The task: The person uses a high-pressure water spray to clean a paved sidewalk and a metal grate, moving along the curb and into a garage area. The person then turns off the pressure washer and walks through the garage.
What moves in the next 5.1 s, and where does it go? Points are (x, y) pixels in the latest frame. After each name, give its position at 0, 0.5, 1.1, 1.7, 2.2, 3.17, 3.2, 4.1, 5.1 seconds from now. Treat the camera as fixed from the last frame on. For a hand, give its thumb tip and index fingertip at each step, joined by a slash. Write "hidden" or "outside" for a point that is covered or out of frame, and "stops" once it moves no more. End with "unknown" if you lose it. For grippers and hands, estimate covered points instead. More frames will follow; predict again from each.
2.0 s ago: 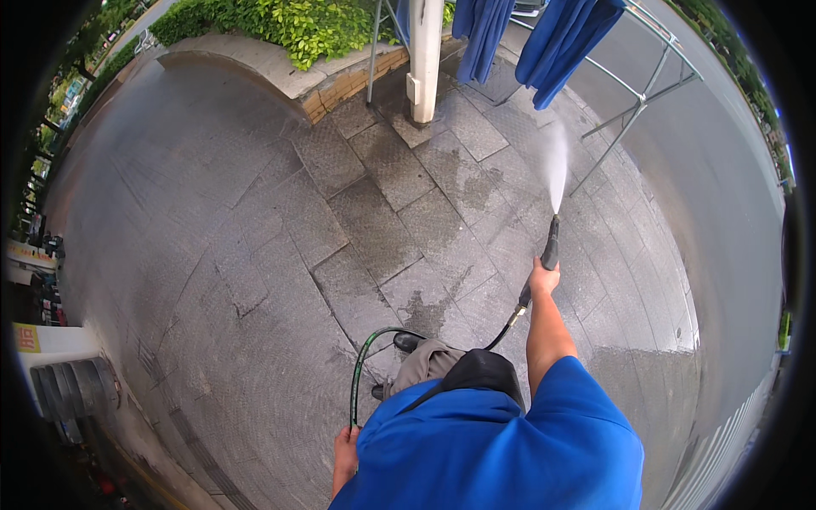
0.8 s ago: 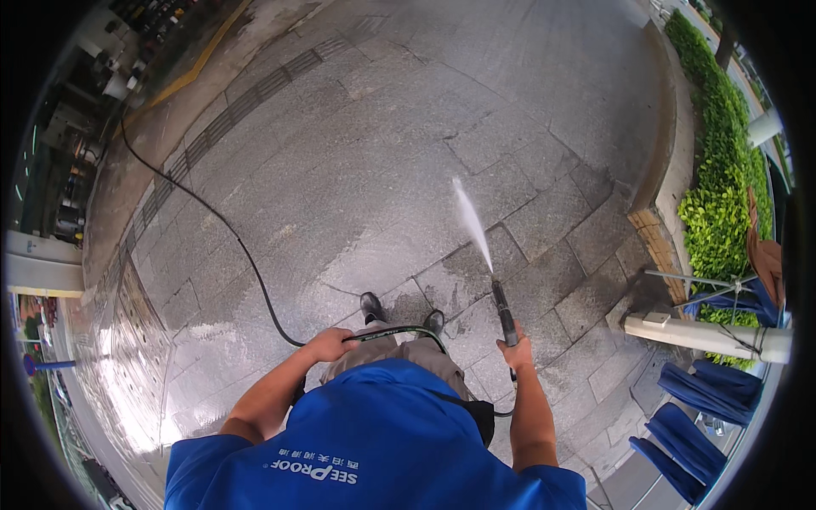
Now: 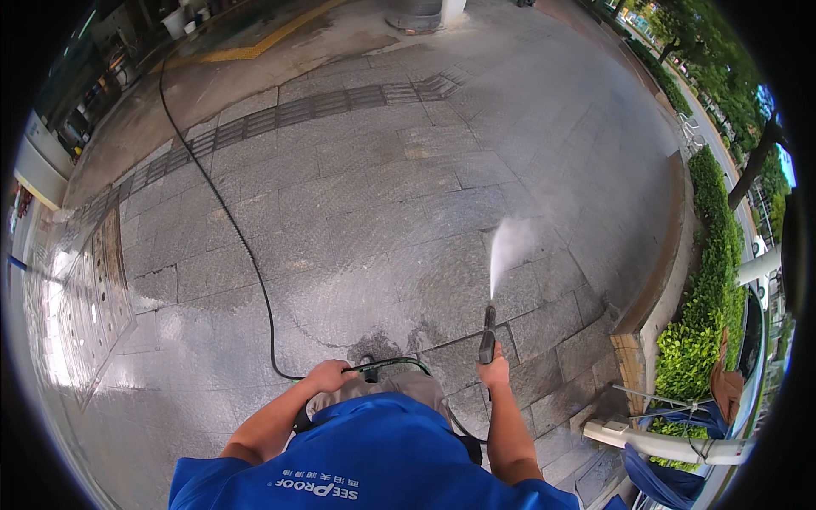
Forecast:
black pressure washer spray gun: (487, 339) (516, 263) (587, 269) (566, 199) (555, 133) (560, 79) (563, 81) (576, 64) (579, 53)
black and green pressure hose: (376, 363) (393, 289) (474, 184) (469, 135) (480, 104) (497, 56) (498, 57) (521, 37) (525, 26)
left hand: (357, 375)/(349, 374) (355, 308)/(346, 316) (428, 189)/(422, 196) (446, 131)/(440, 137) (465, 104)/(461, 109) (489, 56)/(486, 60) (490, 55)/(487, 59) (507, 36)/(505, 38) (514, 24)/(513, 26)
right hand: (479, 362)/(498, 340) (505, 283)/(526, 272) (576, 275)/(588, 284) (553, 201)/(567, 206) (546, 136)/(559, 137) (556, 81)/(562, 85) (558, 83)/(565, 87) (571, 64)/(575, 69) (575, 54)/(578, 57)

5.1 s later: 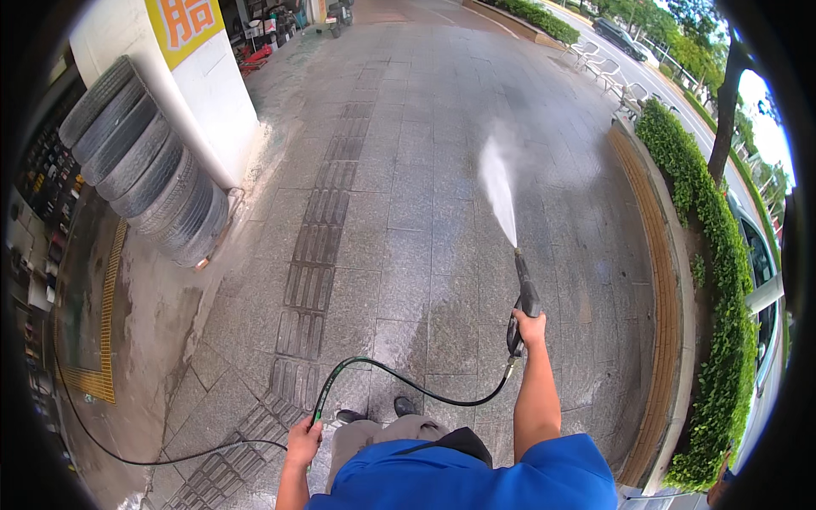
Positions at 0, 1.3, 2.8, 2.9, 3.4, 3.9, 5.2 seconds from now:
black pressure washer spray gun: (527, 288) (295, 234) (207, 220) (178, 233) (92, 256) (61, 277) (43, 285)
black and green pressure hose: (348, 361) (226, 343) (134, 314) (118, 318) (93, 337) (71, 342) (45, 339)
left hand: (322, 421)/(325, 425) (221, 382)/(225, 392) (122, 342)/(126, 346) (114, 348)/(117, 351) (107, 357)/(112, 363) (86, 352)/(90, 356) (57, 349)/(58, 351)
right hand: (519, 311)/(527, 310) (298, 254)/(308, 229) (198, 245)/(210, 228) (174, 252)/(182, 234) (96, 268)/(91, 253) (64, 286)/(62, 275) (44, 292)/(44, 284)

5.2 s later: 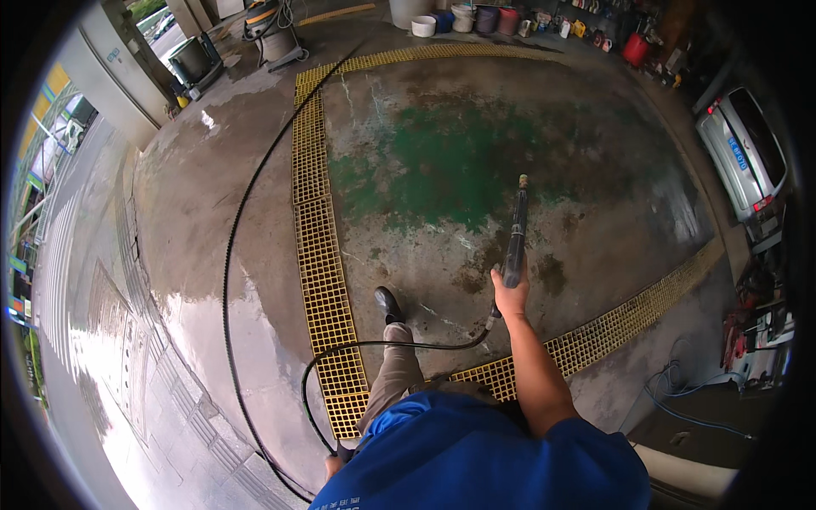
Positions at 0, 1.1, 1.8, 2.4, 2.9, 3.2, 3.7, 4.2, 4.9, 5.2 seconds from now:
black pressure washer spray gun: (515, 249) (420, 50) outside outside outside outside outside outside outside outside
black and green pressure hose: (325, 352) (268, 87) (288, 18) outside outside outside outside outside outside outside
left hand: (345, 445)/(347, 452) (270, 122)/(269, 124) (284, 41)/(283, 43) (303, 7)/(303, 9) outside outside outside outside outside outside
right hand: (495, 270)/(520, 253) (412, 50)/(416, 52) outside outside outside outside outside outside outside outside

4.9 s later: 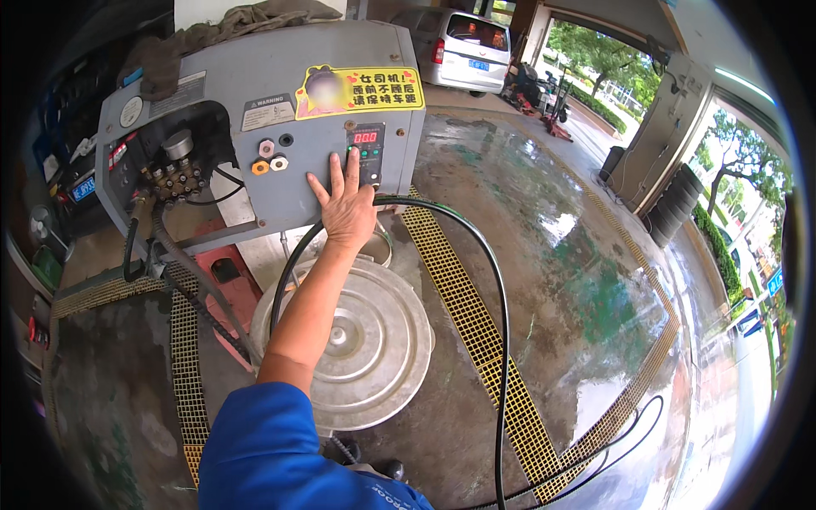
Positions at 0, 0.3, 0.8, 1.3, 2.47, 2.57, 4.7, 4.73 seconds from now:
black pressure washer spray gun: (644, 426) (628, 465) outside outside outside outside hidden hidden
black and green pressure hose: (440, 209) (441, 213) (377, 318) (286, 326) (220, 503) outside (452, 503) (452, 503)
left hand: (374, 202)/(367, 202) (368, 204)/(365, 206) (290, 331)/(289, 323) (115, 286)/(110, 281) (195, 444)/(201, 428) (211, 493)/(226, 483) (214, 336)/(219, 333) (216, 356)/(220, 353)
right hand: outside (602, 489)/(594, 495) (578, 501)/(570, 503) outside outside outside outside outside

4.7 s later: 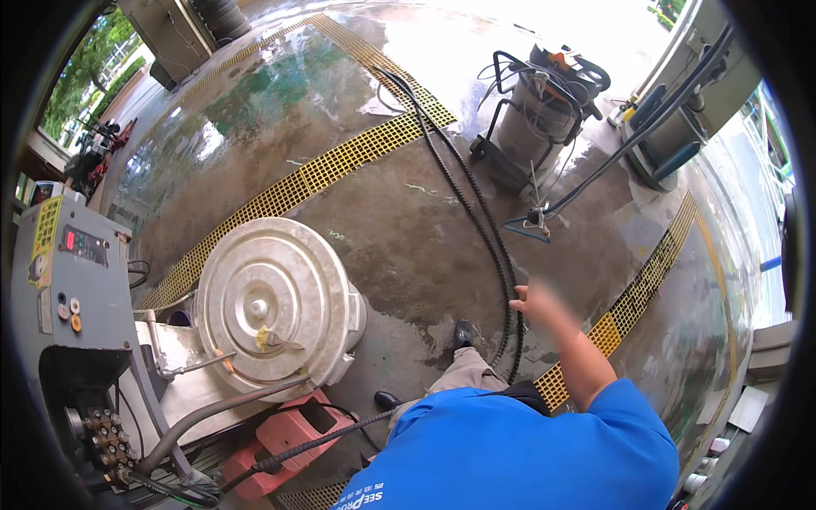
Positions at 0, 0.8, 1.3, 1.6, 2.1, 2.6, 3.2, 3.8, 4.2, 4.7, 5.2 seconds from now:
grey vacuum cleaner power cord: (544, 106) (544, 106) (518, 91) (520, 95) (547, 80) (555, 71) (538, 57) hidden hidden hidden hidden
left hand: (329, 438)/(326, 435) (403, 290)/(404, 295) (339, 135)/(339, 140) (379, 130)/(377, 136) (430, 124)/(426, 131) (494, 145)/(490, 154) (540, 197)/(541, 201) (496, 188)/(501, 195) (394, 125)/(393, 133) (298, 144)/(301, 152) (267, 162)/(265, 166)
right hand: (513, 304)/(520, 288) (511, 79)/(511, 82) (537, 82)/(551, 80) (542, 88)/(555, 90) (576, 74)/(585, 76) (580, 70)/(591, 76) (525, 94)/(529, 95) (491, 80)/(493, 84) (431, 70)/(433, 74) (361, 64)/(363, 66) (270, 94)/(273, 94)

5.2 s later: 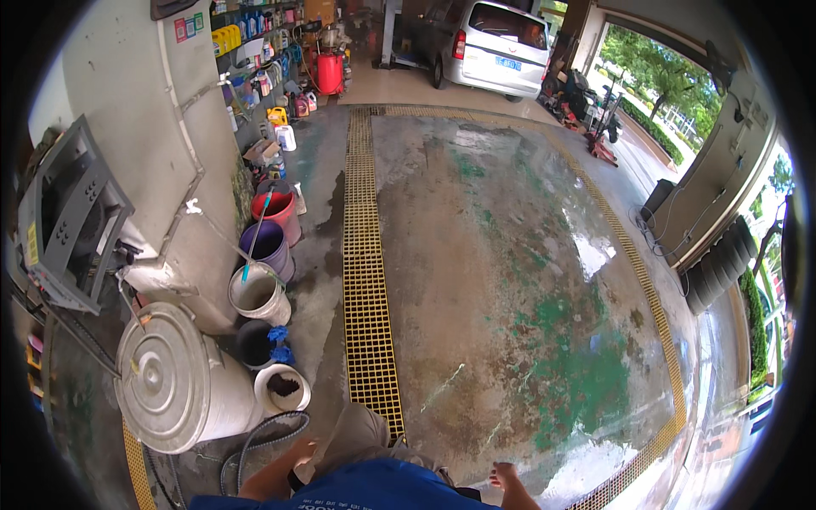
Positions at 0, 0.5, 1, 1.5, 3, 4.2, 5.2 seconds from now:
left hand: (319, 455)/(321, 448) (311, 342)/(309, 342) (319, 239)/(319, 240) (323, 189)/(322, 190) (331, 85)/(329, 88) (355, 65)/(354, 67) (356, 51)/(356, 51)
right hand: (492, 464)/(492, 466) (447, 344)/(448, 349) (444, 235)/(446, 240) (419, 150)/(420, 151) (389, 81)/(390, 84) (395, 60)/(395, 61) (399, 46)/(400, 48)

